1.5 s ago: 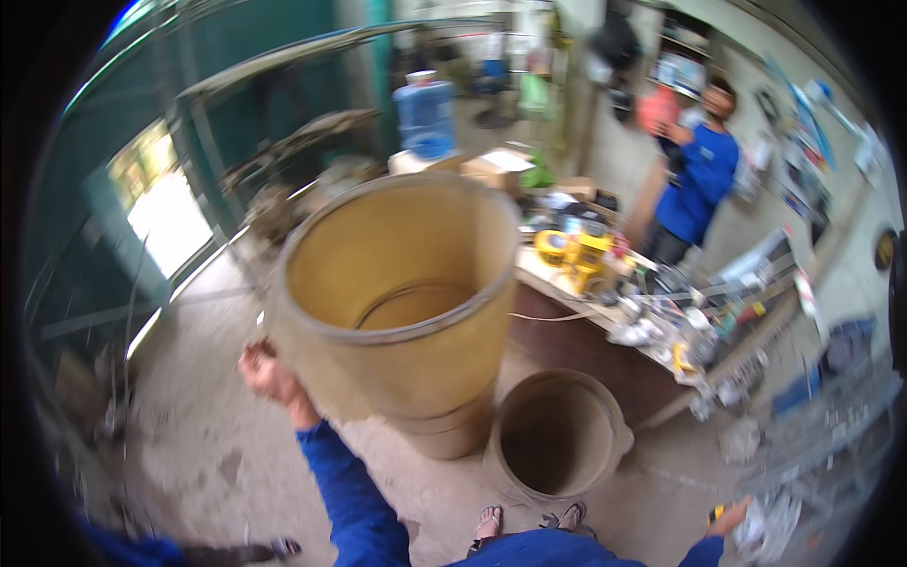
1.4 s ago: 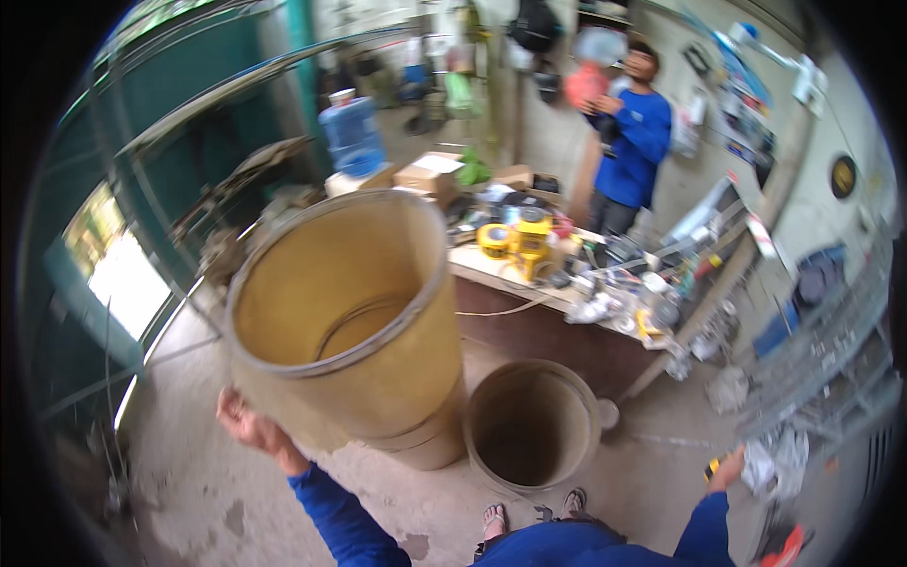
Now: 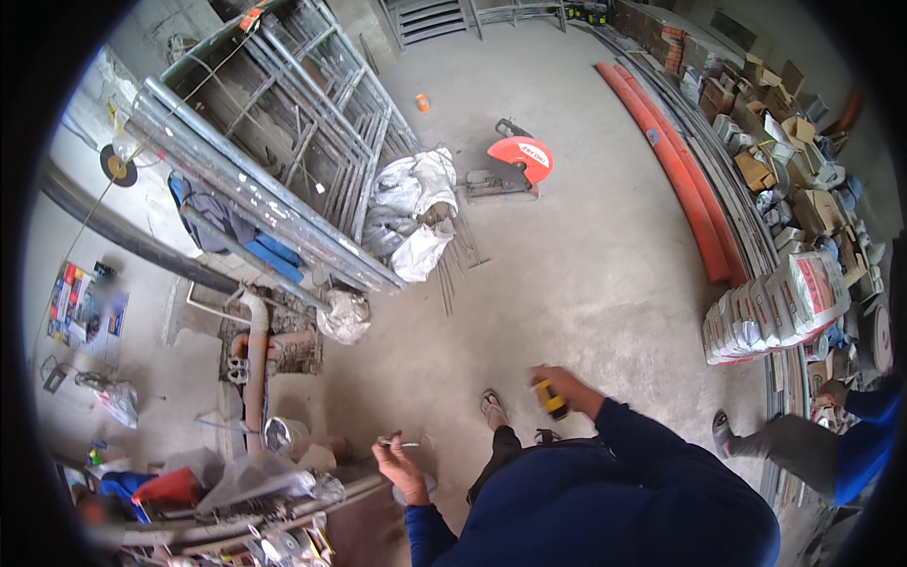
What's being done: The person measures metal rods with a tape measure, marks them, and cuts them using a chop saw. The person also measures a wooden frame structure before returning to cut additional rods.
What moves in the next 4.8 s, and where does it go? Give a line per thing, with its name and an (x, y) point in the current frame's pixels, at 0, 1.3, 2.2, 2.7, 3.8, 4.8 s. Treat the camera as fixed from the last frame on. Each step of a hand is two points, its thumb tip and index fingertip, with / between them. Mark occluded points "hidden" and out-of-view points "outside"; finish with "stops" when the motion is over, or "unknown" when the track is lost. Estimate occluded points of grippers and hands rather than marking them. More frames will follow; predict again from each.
yellow and black tape measure: (550, 398) (655, 283) hidden hidden (518, 51) (424, 62)
medium-length metal rod: (398, 444) (490, 233) (542, 166) (530, 167) (520, 152) (501, 140)
left hand: (396, 439)/(395, 444) (488, 160)/(493, 162) (542, 113)/(545, 125) (537, 105)/(541, 118) (509, 97)/(521, 99) (485, 97)/(491, 99)
right hand: (532, 375)/(530, 384) (656, 268)/(650, 270) (663, 176)/(662, 182) (636, 114)/(638, 116) (511, 53)/(505, 56) (427, 65)/(423, 74)

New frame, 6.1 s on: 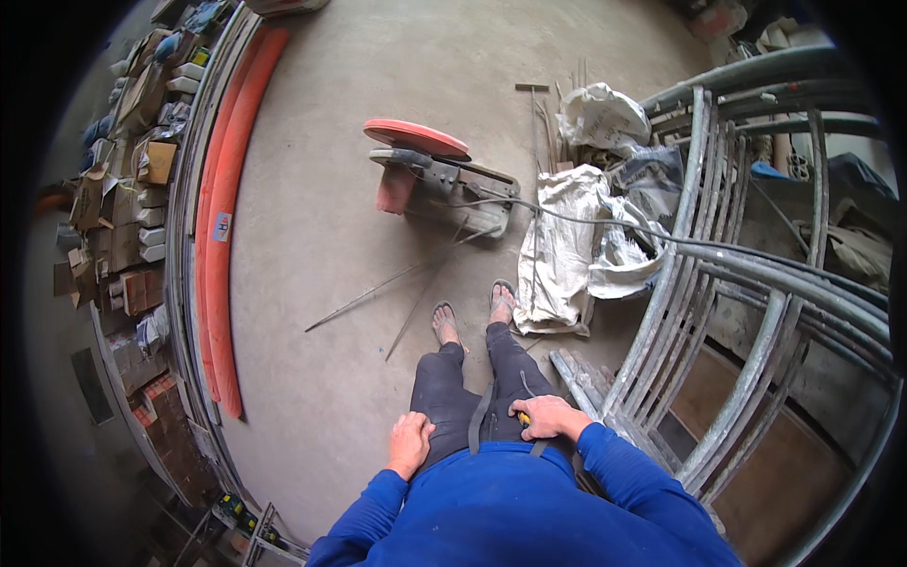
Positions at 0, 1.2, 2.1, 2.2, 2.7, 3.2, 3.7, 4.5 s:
yellow and black tape measure: (523, 418) (489, 260) (456, 199) (455, 199) (465, 199) (439, 244) (413, 255) (413, 261)
left hand: (432, 427)/(425, 425) (448, 301)/(446, 294) (454, 261)/(451, 250) (455, 264)/(452, 253) (442, 250)/(440, 246) (424, 226)/(439, 222) (404, 245)/(417, 241) (406, 249)/(420, 247)
right hand: (527, 438)/(515, 414) (479, 270)/(483, 247) (449, 208)/(452, 189) (449, 210)/(453, 190) (460, 208)/(462, 194) (431, 238)/(431, 222) (544, 324)/(545, 329) (532, 349)/(534, 351)

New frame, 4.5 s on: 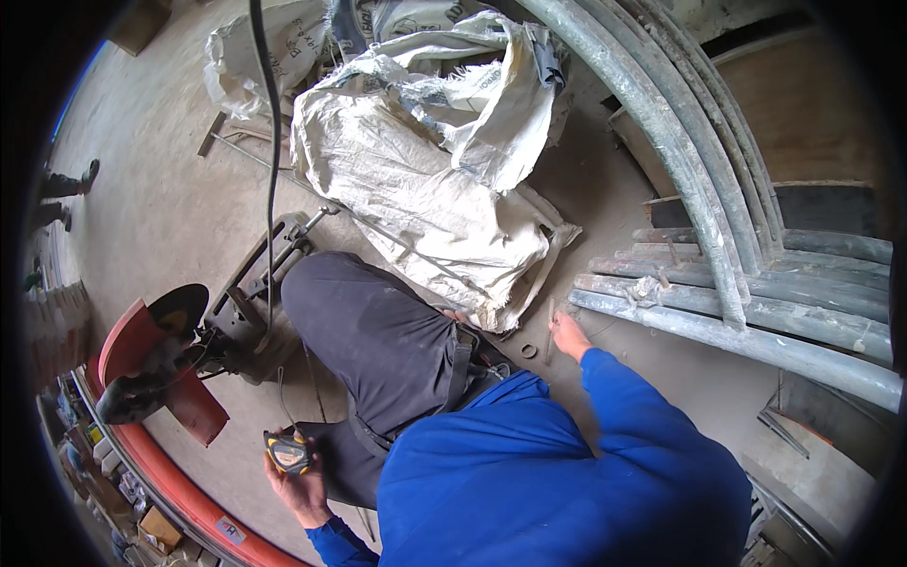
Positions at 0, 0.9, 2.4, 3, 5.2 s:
yellow and black tape measure: (289, 452) (288, 434) (317, 461) (282, 452) (284, 445)
short ribbed rebar piece: (550, 332) (224, 401) (174, 412) (174, 364) (203, 312)
left hand: (263, 455)/(276, 429) (294, 433)/(277, 417) (308, 425)/(327, 421) (276, 444)/(285, 439) (282, 430)/(295, 430)
right hand: (549, 321)/(552, 319) (261, 426)/(263, 406) (174, 344)/(174, 355) (206, 293)/(189, 310) (252, 267)/(225, 288)

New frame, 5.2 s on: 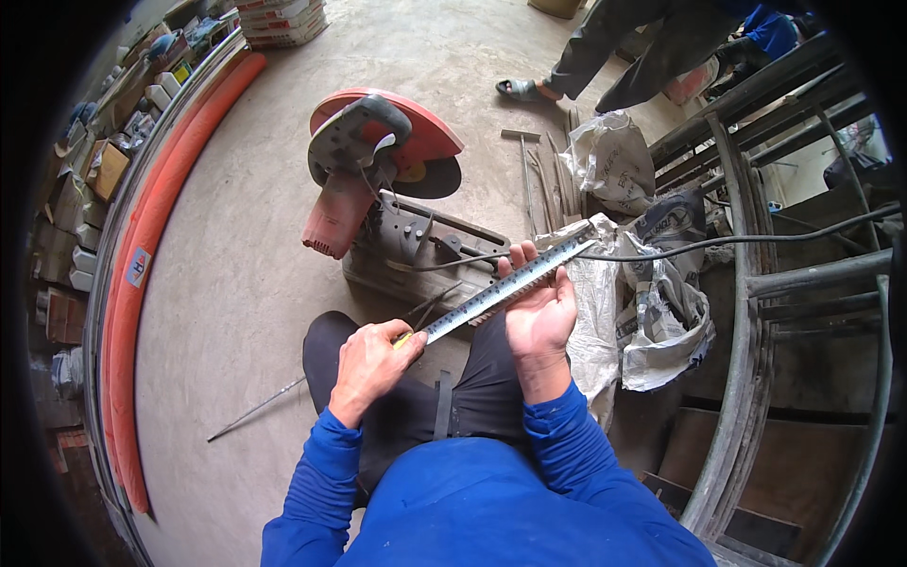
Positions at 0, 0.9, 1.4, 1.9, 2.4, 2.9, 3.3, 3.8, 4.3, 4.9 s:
yellow and black tape measure: (404, 342) (401, 366) (376, 332) (352, 344) (357, 340) (363, 347) (364, 347) (360, 346) (364, 339) (315, 466)
left hand: (426, 336)/(411, 344) (411, 344)/(408, 359) (387, 319)/(382, 321) (364, 328)/(358, 327) (365, 330)/(359, 329) (369, 339)/(363, 338) (370, 338)/(364, 338) (370, 335)/(363, 334) (368, 339)/(373, 338) (272, 495)/(271, 485)
right hand: (564, 269)/(542, 251) (557, 461)/(557, 460) (559, 345)/(577, 361) (436, 328)/(442, 321) (431, 356)/(434, 351) (433, 358)/(435, 350) (434, 353)/(438, 345) (429, 347)/(431, 343) (410, 361)/(414, 360) (415, 407)/(409, 396)

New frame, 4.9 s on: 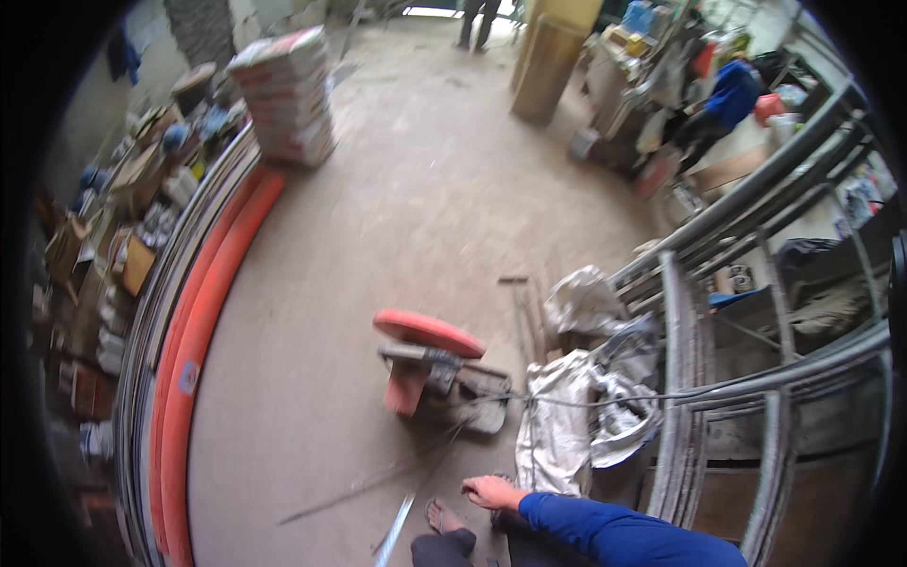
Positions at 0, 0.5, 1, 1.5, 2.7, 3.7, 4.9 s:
yellow and black tape measure: (393, 536) (300, 562) (201, 406) hidden (404, 35) (472, 7) (533, 12)
left hand: (364, 558)/(360, 552) (312, 553)/(310, 545) (200, 470)/(206, 468) (212, 295)/(216, 301) (406, 29)/(410, 32) (426, 3)/(428, 8) (484, 14)/(481, 16)
right hand: (471, 496)/(464, 490) (430, 458)/(425, 453) (380, 323)/(389, 333) (401, 166)/(394, 166) (411, 18)/(418, 22) (468, 3)/(468, 8) (531, 9)/(533, 13)

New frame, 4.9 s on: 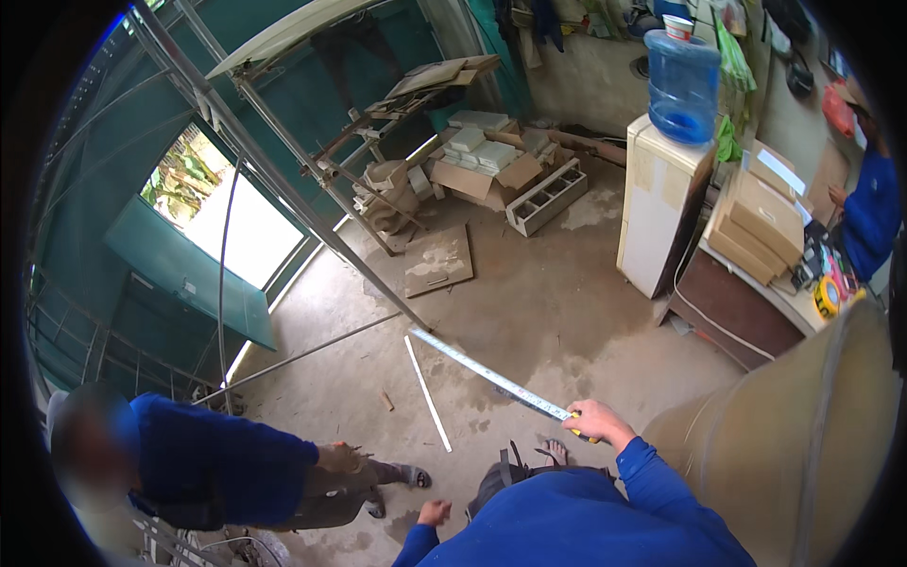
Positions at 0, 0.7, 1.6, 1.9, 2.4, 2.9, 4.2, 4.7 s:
yellow and black tape measure: (582, 425) (541, 250) (470, 110) (462, 95) (411, 103) (406, 104) (407, 110) (408, 114)
left hand: (450, 503)/(450, 508) (416, 291)/(417, 295) (405, 146)/(405, 145) (391, 129)/(390, 129) (382, 105)/(382, 106) (378, 107)/(379, 108) (379, 118)/(380, 114) (377, 121)/(378, 114)
right hand: (566, 425)/(570, 417) (528, 249)/(532, 252) (475, 117)/(474, 121) (486, 111)/(490, 111) (422, 112)/(428, 112) (410, 109)/(417, 110) (407, 112)/(414, 113) (404, 113)/(411, 115)

